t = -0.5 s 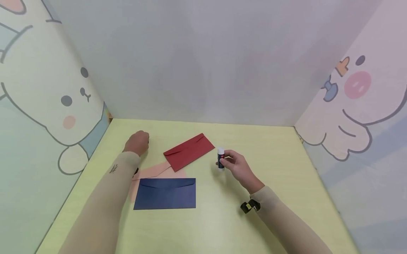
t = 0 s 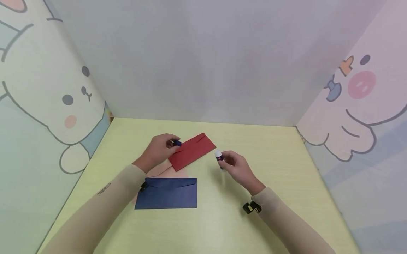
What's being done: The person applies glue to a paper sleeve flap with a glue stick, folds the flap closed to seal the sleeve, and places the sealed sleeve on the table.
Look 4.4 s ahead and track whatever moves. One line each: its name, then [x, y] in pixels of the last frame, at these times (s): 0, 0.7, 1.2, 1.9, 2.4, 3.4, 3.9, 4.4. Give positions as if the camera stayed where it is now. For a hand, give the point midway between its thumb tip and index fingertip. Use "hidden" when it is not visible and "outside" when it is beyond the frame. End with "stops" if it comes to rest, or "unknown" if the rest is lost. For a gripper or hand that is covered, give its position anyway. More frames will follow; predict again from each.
glue stick: [221, 161] [216, 163] [217, 164] [218, 167] [232, 163] [229, 166] [219, 167] [213, 168]
dark blue glue stick cap: [177, 143] [201, 156] [204, 161] [206, 166] [228, 170] [227, 173] [212, 163] [208, 164]
left hand: [178, 145] [202, 158] [205, 163] [207, 169] [160, 149] [137, 146] [144, 146] [148, 155]
right hand: [219, 161] [208, 164] [208, 165] [210, 170] [232, 171] [233, 172] [218, 170] [211, 172]

